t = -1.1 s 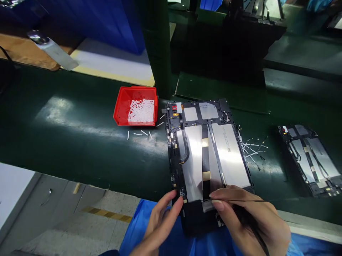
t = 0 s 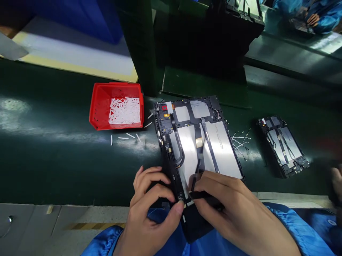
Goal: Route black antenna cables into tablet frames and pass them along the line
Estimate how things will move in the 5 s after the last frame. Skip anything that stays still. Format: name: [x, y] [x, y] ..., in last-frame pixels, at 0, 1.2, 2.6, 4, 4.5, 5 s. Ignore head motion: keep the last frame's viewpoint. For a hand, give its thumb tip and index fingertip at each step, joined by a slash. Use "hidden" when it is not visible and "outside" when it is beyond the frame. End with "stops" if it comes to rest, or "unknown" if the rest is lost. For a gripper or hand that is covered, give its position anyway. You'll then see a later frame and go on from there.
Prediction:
thin black antenna cable: [191, 185] [178, 178] [172, 222] hidden hidden [187, 184]
black plastic pry tool: [200, 195] [195, 201] [196, 223] hidden hidden hidden
left hand: [173, 199]/[172, 204] [170, 196]/[175, 208] [168, 221]/[169, 218] [191, 227]/[201, 221] [186, 223]/[192, 223] [182, 177]/[186, 174]
right hand: [199, 196]/[195, 202] [194, 203]/[192, 211] [184, 214]/[179, 216] unknown

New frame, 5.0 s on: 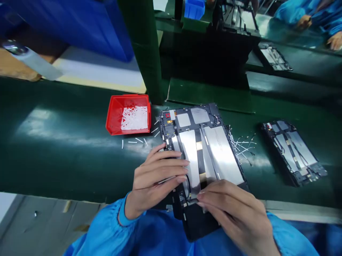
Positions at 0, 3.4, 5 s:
thin black antenna cable: [188, 183] hidden [184, 166]
left hand: [183, 177]/[187, 173] [180, 192]/[184, 156] [168, 180]/[164, 155]

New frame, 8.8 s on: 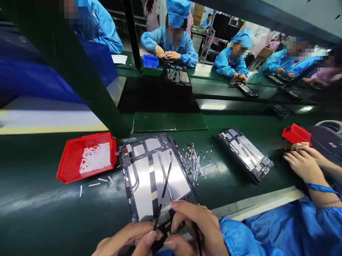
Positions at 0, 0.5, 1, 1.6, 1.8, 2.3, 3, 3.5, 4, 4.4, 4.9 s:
thin black antenna cable: [164, 192] [183, 197] [181, 200] [158, 189] [158, 189] [155, 187] [140, 188] outside outside outside [114, 230]
black plastic pry tool: [198, 240] [186, 228] [181, 230] [150, 211] [150, 210] [145, 218] [142, 219] [147, 233] [155, 244] [161, 238] [130, 150]
right hand: [166, 242]/[168, 208] [159, 226]/[156, 224] [159, 222]/[158, 221] [150, 212]/[147, 221] [150, 210]/[147, 219] [147, 219]/[142, 224] [145, 217]/[141, 225] [141, 230]/[137, 227] [132, 245]/[124, 243] [111, 233]/[99, 235] [113, 160]/[115, 152]

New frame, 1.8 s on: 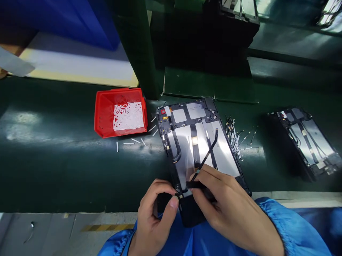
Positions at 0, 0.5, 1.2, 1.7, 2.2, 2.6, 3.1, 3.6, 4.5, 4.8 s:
thin black antenna cable: [202, 164] [197, 161] [180, 158] [176, 233] [180, 229] [185, 239] [163, 198] [185, 175] [185, 168] [184, 163]
black plastic pry tool: [196, 185] [190, 191] [188, 191] [194, 206] [217, 229] hidden [190, 108] [198, 144] [209, 190] [207, 190]
left hand: [173, 195]/[175, 194] [172, 191]/[171, 193] [175, 191]/[173, 195] [168, 200]/[171, 202] [180, 211]/[180, 209] [182, 207]/[185, 203] [172, 187]/[171, 190] [180, 167]/[178, 166] [185, 154]/[188, 152] [189, 146]/[190, 146]
right hand: [197, 185]/[194, 193] [191, 192]/[187, 195] [190, 190]/[187, 197] [186, 201]/[182, 197] [189, 221]/[180, 218] [201, 241]/[183, 240] [168, 120]/[164, 109] [200, 195]/[194, 195] [196, 191]/[187, 193] [194, 192]/[187, 192]

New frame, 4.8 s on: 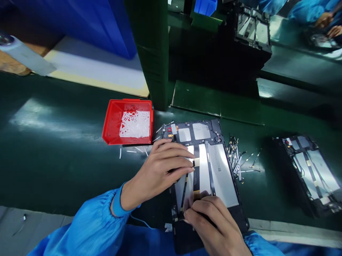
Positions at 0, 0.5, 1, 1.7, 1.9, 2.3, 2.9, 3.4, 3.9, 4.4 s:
thin black antenna cable: [185, 185] [186, 181] [186, 180] [186, 182] [186, 181] [183, 200] [187, 192] [187, 181] stops
black plastic pry tool: [206, 218] [205, 219] [210, 211] [205, 218] [204, 219] [205, 217] [207, 221] [206, 220] [205, 220] [211, 212]
left hand: [192, 168]/[193, 169] [190, 167]/[193, 168] [192, 167]/[193, 168] [192, 169]/[193, 169] [192, 168]/[193, 169] [185, 188]/[191, 191] [190, 176]/[194, 178] [193, 166]/[192, 168] stops
right hand: [192, 217]/[185, 217] [194, 214]/[184, 214] [190, 210]/[184, 215] [196, 214]/[186, 215] [197, 213]/[185, 214] [197, 211]/[185, 214] [198, 212]/[186, 214] [194, 212]/[186, 215] [193, 213]/[185, 215] [193, 208]/[186, 215]

